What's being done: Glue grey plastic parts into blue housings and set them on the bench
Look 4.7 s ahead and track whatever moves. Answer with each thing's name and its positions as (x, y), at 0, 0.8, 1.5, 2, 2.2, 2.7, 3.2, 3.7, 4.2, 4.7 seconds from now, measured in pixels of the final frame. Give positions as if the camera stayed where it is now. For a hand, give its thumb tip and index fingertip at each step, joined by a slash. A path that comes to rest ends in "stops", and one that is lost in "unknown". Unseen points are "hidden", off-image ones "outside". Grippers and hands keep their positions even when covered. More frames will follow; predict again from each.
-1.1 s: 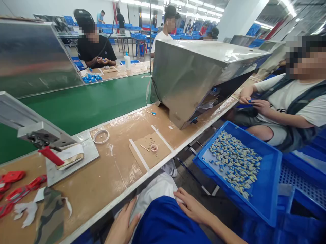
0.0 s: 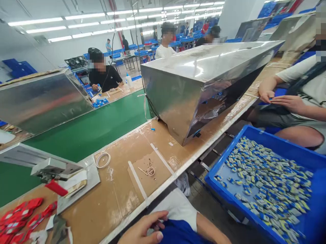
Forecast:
left hand: (160, 234)/(166, 212) (115, 205)/(124, 195) stops

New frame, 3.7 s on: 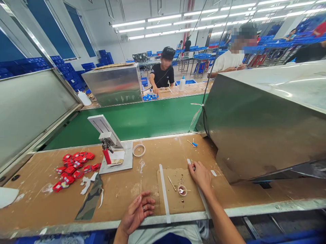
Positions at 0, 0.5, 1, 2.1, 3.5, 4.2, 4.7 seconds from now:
white cloth scrap: (86, 184) (86, 184) (86, 184) (85, 191) (118, 208) (157, 209) (151, 209)
left hand: (142, 198)/(149, 194) (141, 197)/(149, 194) (142, 197)/(149, 194) (107, 188)/(101, 182) (123, 201)/(120, 198) (158, 208)/(158, 209) (156, 209)/(154, 197)
right hand: (190, 164)/(192, 170) (192, 165)/(193, 168) (192, 166)/(193, 169) (199, 182)/(200, 180) (198, 193)/(197, 188) (162, 212)/(158, 204) (158, 208)/(154, 210)

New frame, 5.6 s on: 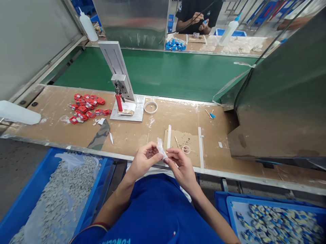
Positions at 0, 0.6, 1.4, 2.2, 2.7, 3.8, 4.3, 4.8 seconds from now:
white cloth scrap: (161, 150) (161, 155) (161, 154) (163, 152) (157, 151) (138, 160) (133, 164) (141, 159)
left hand: (165, 154)/(160, 154) (162, 156)/(159, 150) (164, 157)/(160, 148) (164, 157)/(162, 150) (161, 154)/(160, 148) (133, 160)/(135, 155) (89, 126)/(91, 125) (139, 158)/(147, 154)
right hand: (165, 158)/(165, 153) (167, 153)/(166, 157) (167, 152)/(166, 156) (170, 150)/(169, 153) (165, 152)/(164, 155) (143, 159)/(145, 161) (138, 159)/(142, 162) (143, 153)/(146, 153)

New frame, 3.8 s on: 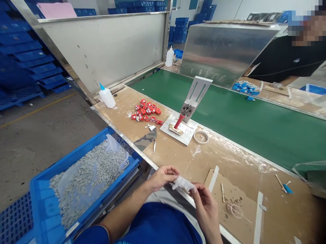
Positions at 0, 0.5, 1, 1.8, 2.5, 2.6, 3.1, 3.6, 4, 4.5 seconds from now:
white cloth scrap: (183, 184) (175, 184) (181, 183) (180, 179) (181, 178) (181, 178) (190, 182) (201, 192) (256, 208) (272, 188)
left hand: (181, 182)/(179, 176) (147, 126)/(147, 125) (186, 184)/(189, 183) (183, 175)/(183, 179) (183, 175)/(182, 174) (183, 176)/(182, 174) (196, 184)/(191, 183) (200, 188)/(196, 180) (261, 208)/(242, 198) (288, 189)/(267, 187)
right hand: (193, 188)/(189, 190) (186, 184)/(183, 188) (186, 179)/(184, 180) (186, 177)/(181, 176) (185, 174)/(181, 176) (185, 175)/(180, 175) (189, 182)/(186, 182) (207, 194)/(199, 188) (257, 212)/(255, 210) (282, 202)/(278, 191)

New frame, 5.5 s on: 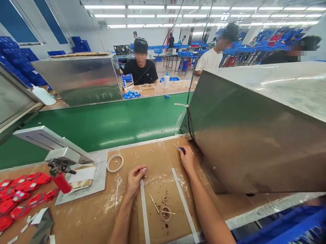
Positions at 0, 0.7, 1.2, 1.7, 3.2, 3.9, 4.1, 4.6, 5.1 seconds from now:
white cloth scrap: (144, 170) (146, 169) (145, 170) (147, 168) stops
small blue plastic nozzle cap: (182, 150) (150, 167) (148, 169) (151, 167) (151, 166) (152, 165) (151, 167) (150, 167) (151, 165)
left hand: (147, 169)/(146, 167) (148, 168)/(148, 168) (148, 168)/(145, 171) (149, 169)/(150, 169) (150, 171)/(152, 167) (151, 172)/(152, 165) (152, 173)/(152, 167) (149, 171)/(152, 167) (149, 172)/(152, 167)
right hand: (179, 149)/(178, 148) (151, 165)/(152, 164) (147, 168)/(150, 168) (151, 164)/(152, 167) (152, 164)/(154, 167) (152, 163)/(154, 165) (151, 165)/(153, 167) (151, 165)/(152, 167) (153, 163)/(152, 164)

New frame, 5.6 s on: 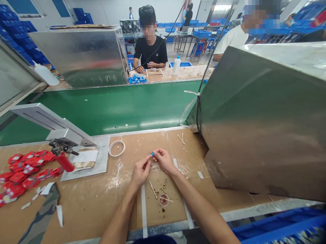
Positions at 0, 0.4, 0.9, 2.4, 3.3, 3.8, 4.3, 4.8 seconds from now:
small blue plastic nozzle cap: (152, 155) (153, 154) (152, 156) (149, 161) stops
short wooden stick: (182, 138) (182, 138) (182, 138) (170, 146) (155, 159) stops
left hand: (151, 162)/(153, 156) (151, 162)/(153, 155) (151, 161)/(153, 157) (151, 162)/(151, 159) (151, 162)/(153, 162) (151, 162)/(153, 163) stops
right hand: (153, 152)/(153, 154) (154, 150)/(153, 153) (152, 153)/(152, 156) (172, 144)/(171, 145) (155, 157)/(156, 160) (156, 155)/(156, 160) (156, 155)/(157, 159) (153, 156)/(155, 161)

